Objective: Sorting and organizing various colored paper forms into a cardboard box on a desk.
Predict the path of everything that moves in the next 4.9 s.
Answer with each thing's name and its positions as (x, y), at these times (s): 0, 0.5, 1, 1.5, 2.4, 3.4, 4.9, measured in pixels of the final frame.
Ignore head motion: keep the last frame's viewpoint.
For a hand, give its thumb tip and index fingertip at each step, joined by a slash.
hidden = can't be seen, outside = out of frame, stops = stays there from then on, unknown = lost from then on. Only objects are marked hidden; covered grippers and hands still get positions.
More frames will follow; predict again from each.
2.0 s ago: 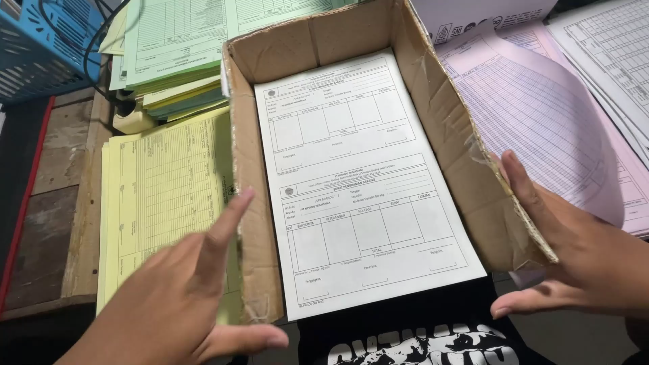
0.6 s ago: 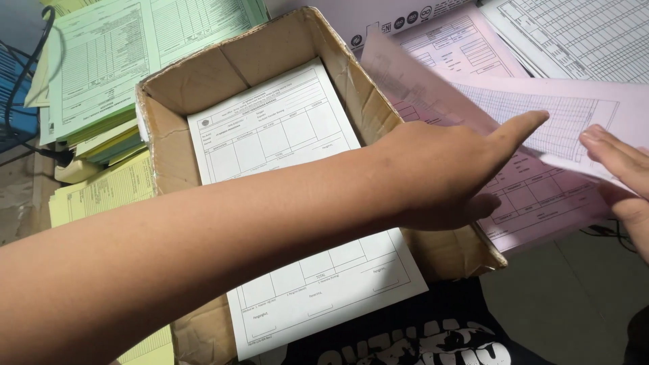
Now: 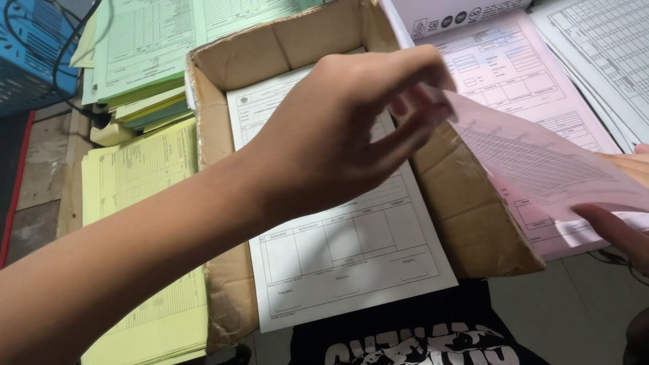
pink form with dense grid: (532, 162) (350, 183) (316, 197) (331, 201) (322, 192) (322, 192) hidden
yellow form with flower logo: (137, 198) (137, 198) (137, 198) (137, 198) (118, 251) (157, 232) (346, 178)
left hand: (445, 123)/(448, 113) (224, 218)/(214, 148) (257, 302)/(250, 335) (268, 299)/(258, 330) (197, 336)/(163, 278) (127, 352)/(115, 318) (328, 304)/(328, 327)
right hand: (581, 207)/(610, 158) (522, 253)/(452, 211) (451, 252)/(403, 231) (457, 300)/(406, 233) (186, 214)/(192, 203) (163, 173)/(134, 183) (460, 314)/(413, 247)

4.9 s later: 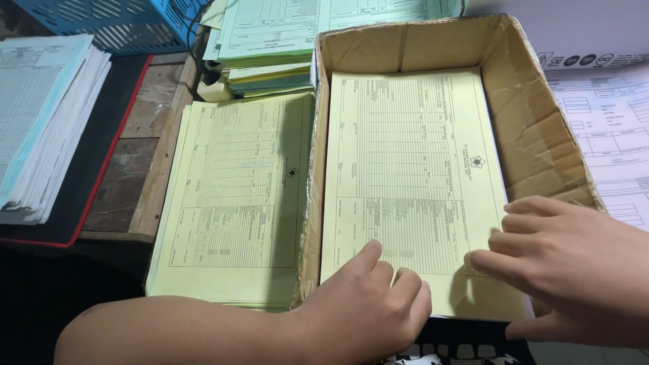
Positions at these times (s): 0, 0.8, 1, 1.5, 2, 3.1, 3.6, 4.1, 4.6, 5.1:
yellow form with flower logo: (411, 182) (422, 196) (422, 196) (422, 196) (422, 196) hidden hidden hidden hidden hidden
green two-part form: (319, 18) (335, 0) outside (344, 47) (420, 151) (410, 179) (415, 173) (507, 116) stops
left hand: (396, 286)/(392, 307) (315, 29)/(319, 30) (310, 1)/(306, 6) (376, 58)/(401, 29) (525, 110)/(495, 38) (385, 297)/(429, 243) (392, 318)/(458, 226) (277, 266)/(293, 170) (329, 283)/(330, 179) outside
right hand: (508, 342)/(475, 263) (471, 223)/(477, 198) (473, 222)/(478, 197) (482, 211)/(476, 182) (509, 206)/(476, 188) (489, 325)/(484, 224) outside (629, 267)/(560, 196) (576, 358)/(597, 223) outside

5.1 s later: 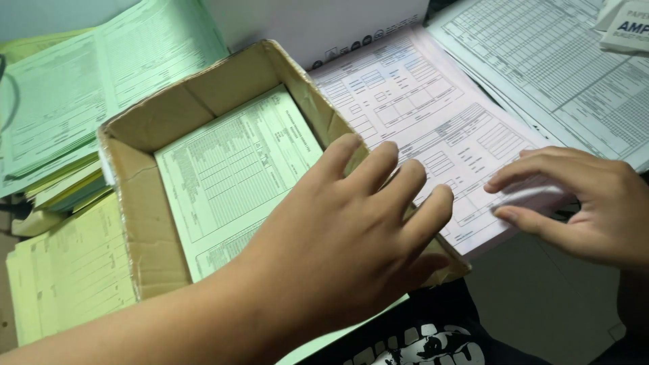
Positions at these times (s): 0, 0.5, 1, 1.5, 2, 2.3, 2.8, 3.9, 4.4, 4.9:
white form with tables: (553, 71) (553, 71) (553, 71) (576, 72) (578, 69) (580, 76) (524, 151) (195, 228) (189, 277) (173, 286)
pink docket form: (426, 132) (426, 132) (426, 132) (424, 142) (376, 137) stops
left hand: (446, 262)/(426, 201) (540, 179)/(489, 154) (477, 206)/(453, 166) (471, 212)/(470, 157) (482, 200)/(477, 148) (516, 118)/(561, 66) (539, 109)/(521, 128) outside outside outside
right hand: (502, 213)/(495, 185) (547, 145)/(569, 99) (580, 143)/(584, 100) (606, 119)/(600, 117) (624, 104)/(628, 109) (597, 117)/(623, 133) (594, 163)/(615, 160) outside/(171, 344) outside outside

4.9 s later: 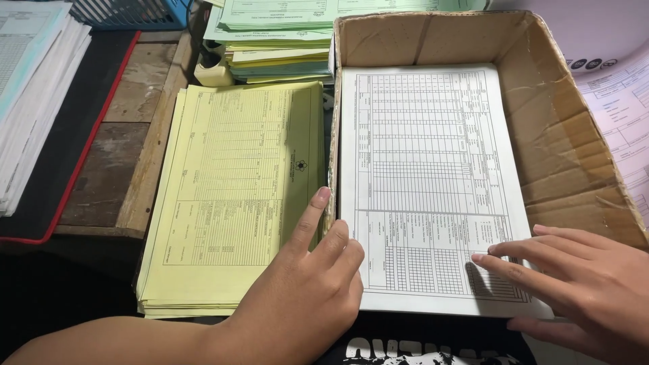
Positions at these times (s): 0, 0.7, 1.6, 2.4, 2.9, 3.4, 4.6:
pink docket form: (621, 127) (621, 127) (621, 127) outside outside (471, 101) (450, 186)
left hand: (337, 267)/(330, 285) (335, 125)/(344, 93) (465, 180)/(482, 123) outside outside (357, 218)/(377, 182) (366, 292)/(375, 275)
right hand: (510, 327)/(478, 256) (539, 194)/(523, 134) (600, 330)/(610, 221) outside unknown

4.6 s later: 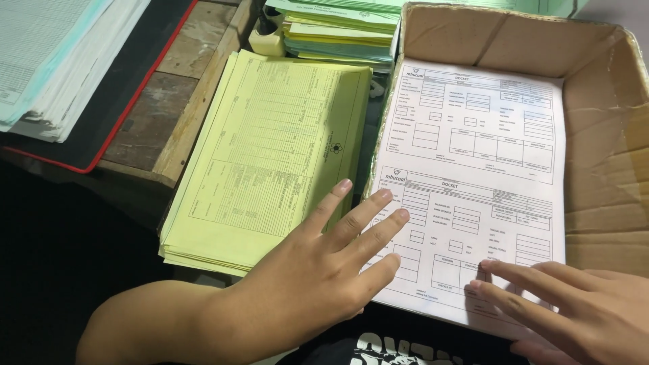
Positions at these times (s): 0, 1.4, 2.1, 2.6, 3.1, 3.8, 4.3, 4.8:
pink docket form: (472, 188) (598, 304) stops
yellow form with flower logo: (269, 157) (274, 170) (362, 124) (441, 188) (479, 212) (481, 229) (479, 200) (477, 200)
left hand: (368, 277)/(380, 262) (320, 239)/(323, 192) (334, 275)/(358, 208) (347, 298)/(404, 250) (444, 300)/(467, 283) (433, 305)/(484, 299) (427, 274)/(469, 271) (441, 290)/(460, 279)
right hand: (517, 346)/(476, 283) (416, 237)/(384, 194) (434, 192)/(406, 93) unknown

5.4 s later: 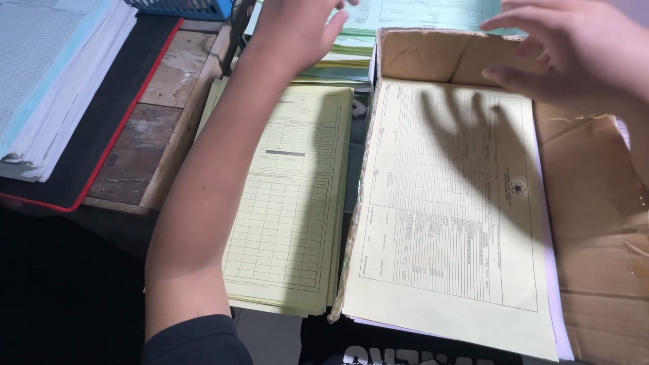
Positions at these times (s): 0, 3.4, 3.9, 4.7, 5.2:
green two-part form: (385, 14) (462, 198) (451, 201) (455, 207) (455, 207)
right hand: (491, 76)/(486, 30) (538, 72)/(521, 48) unknown

